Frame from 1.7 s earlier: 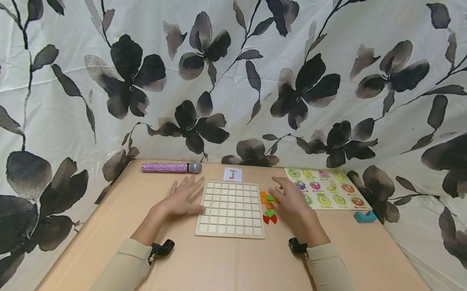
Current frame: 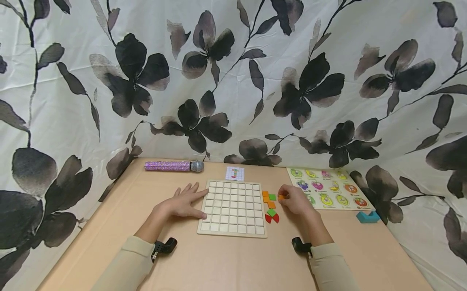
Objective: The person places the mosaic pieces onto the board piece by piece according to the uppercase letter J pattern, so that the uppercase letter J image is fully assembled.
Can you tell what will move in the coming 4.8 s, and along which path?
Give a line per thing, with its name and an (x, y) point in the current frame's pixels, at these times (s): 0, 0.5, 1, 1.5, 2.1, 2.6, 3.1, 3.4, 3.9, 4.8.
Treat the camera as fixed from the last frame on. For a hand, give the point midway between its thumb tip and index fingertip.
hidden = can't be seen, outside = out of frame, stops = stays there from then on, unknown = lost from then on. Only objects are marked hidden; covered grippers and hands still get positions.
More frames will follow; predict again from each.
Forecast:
orange square mosaic tile: (281, 197) (279, 196) (270, 187) (257, 181) (236, 177) (231, 181) (229, 185) (228, 187) (227, 189) (226, 190)
right hand: (278, 199) (278, 193) (270, 188) (256, 181) (235, 177) (230, 181) (229, 185) (228, 188) stops

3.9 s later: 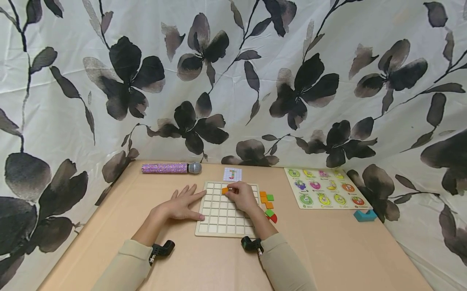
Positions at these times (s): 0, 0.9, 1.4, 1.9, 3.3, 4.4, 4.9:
right hand: (224, 191) (224, 192) (224, 192) (225, 186) (256, 181) (266, 194) (267, 196)

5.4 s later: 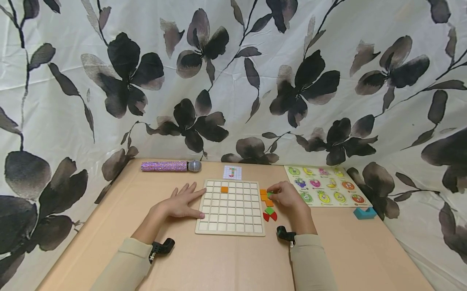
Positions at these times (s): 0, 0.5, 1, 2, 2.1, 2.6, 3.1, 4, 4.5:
green square mosaic tile: (270, 195) (271, 194) (272, 195) (265, 186) (264, 185) (254, 185) (246, 184) (235, 184) (234, 188)
right hand: (267, 195) (268, 195) (271, 193) (264, 185) (264, 184) (254, 185) (246, 185) (235, 185) (233, 188)

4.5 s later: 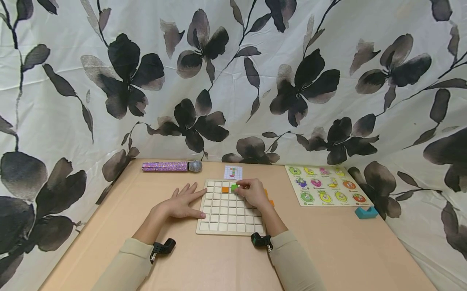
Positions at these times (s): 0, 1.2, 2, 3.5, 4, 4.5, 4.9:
right hand: (233, 188) (232, 190) (232, 190) (242, 180) (250, 179) (257, 180) (260, 183)

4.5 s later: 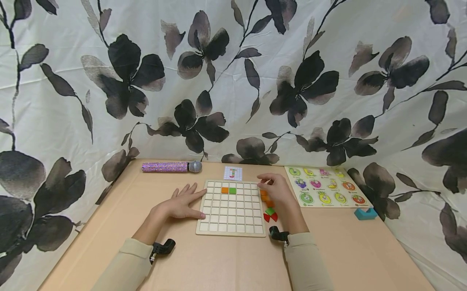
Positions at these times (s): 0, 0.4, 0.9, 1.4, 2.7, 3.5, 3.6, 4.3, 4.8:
orange square mosaic tile: (263, 193) (263, 193) (263, 193) (263, 193) (263, 192) (266, 190) (266, 189) (261, 186) (255, 186)
right hand: (257, 181) (260, 184) (260, 190) (260, 191) (260, 191) (265, 187) (266, 186) (260, 185) (255, 185)

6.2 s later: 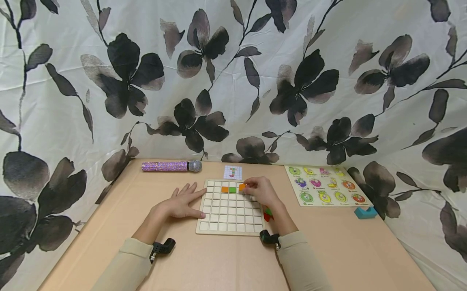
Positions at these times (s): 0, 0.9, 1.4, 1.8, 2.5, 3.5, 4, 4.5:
right hand: (242, 187) (240, 190) (240, 190) (239, 191) (239, 190) (248, 184) (257, 185) (266, 189)

